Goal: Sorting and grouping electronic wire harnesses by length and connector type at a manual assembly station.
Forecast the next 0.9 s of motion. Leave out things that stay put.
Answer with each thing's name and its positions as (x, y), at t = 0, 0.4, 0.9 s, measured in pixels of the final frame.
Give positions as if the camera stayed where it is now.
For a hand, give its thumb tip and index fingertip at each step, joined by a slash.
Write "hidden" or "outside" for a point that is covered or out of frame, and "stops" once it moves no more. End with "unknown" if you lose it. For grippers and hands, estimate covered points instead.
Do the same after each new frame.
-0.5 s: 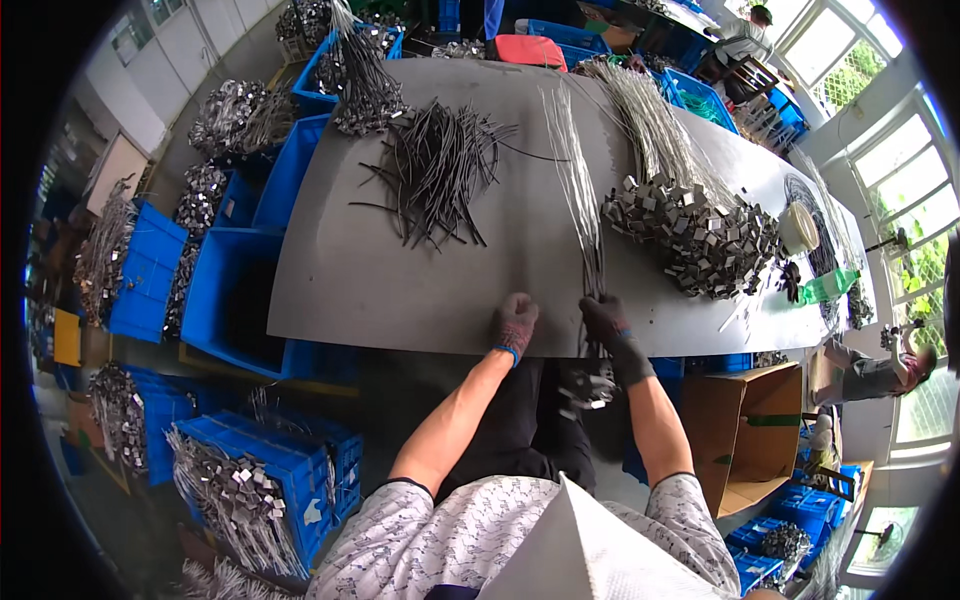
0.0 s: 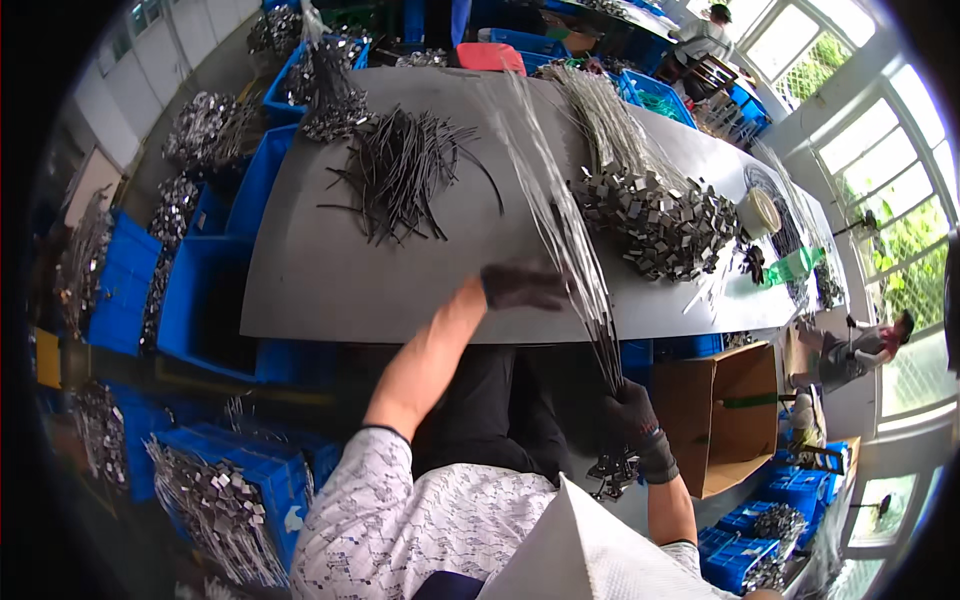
bundle of wire harnesses with metal connectors: (586, 292) (560, 238) (517, 170)
left hand: (534, 262)/(561, 258) (591, 161)/(605, 164) (538, 103)/(536, 96)
right hand: (600, 395)/(595, 389) (575, 358)/(581, 348) (631, 294)/(642, 285)

